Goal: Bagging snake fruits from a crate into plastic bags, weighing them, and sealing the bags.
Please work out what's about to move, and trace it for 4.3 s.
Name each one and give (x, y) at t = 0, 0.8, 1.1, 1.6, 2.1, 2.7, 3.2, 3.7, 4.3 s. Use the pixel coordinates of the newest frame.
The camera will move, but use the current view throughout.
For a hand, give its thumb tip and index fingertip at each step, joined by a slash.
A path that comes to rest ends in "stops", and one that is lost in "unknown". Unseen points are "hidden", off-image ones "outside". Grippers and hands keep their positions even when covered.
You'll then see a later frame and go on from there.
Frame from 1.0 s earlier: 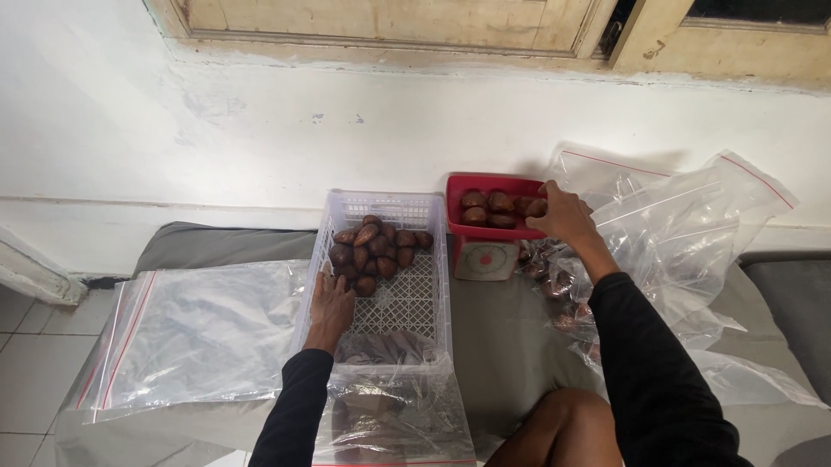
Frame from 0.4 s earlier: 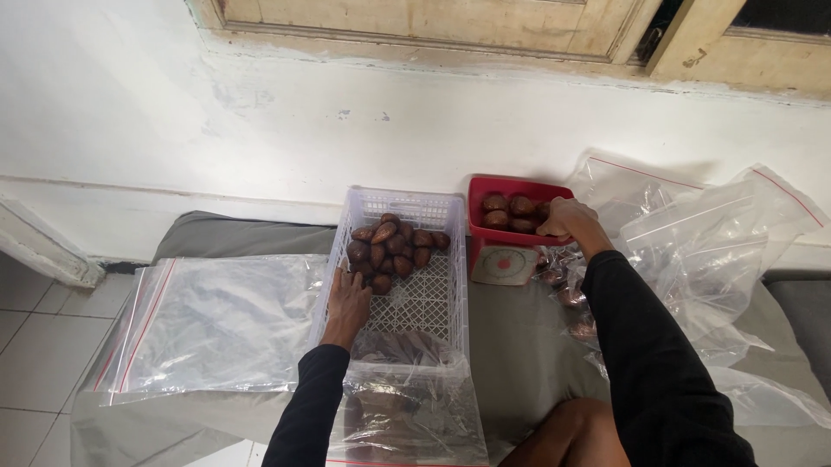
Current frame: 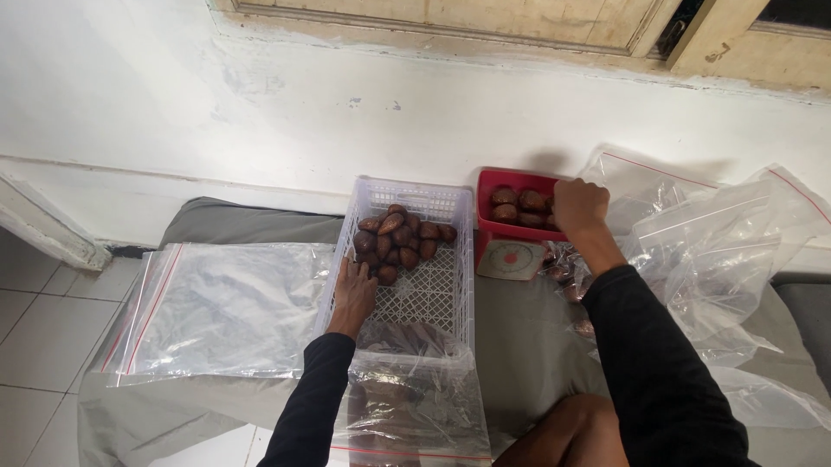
clear zip bag with red seal line: (223, 311) (223, 311) (223, 311) (223, 311) (223, 311) (223, 311) (232, 312) (243, 309) (392, 260)
left hand: (370, 292)/(373, 284) (372, 288)/(375, 276) (384, 280)/(386, 271) (252, 309)/(262, 294) (283, 370)/(268, 348) (262, 361)/(268, 351) (259, 363)/(259, 357) (248, 276)/(240, 275) (460, 208)/(430, 198)
right hand: (562, 211)/(567, 210) (425, 307)/(434, 311) (424, 296)/(431, 302) (420, 294)/(434, 309) (420, 298)/(431, 311) (419, 300)/(428, 306) (424, 303)/(432, 306) (424, 301)/(433, 306) (485, 283)/(441, 284)

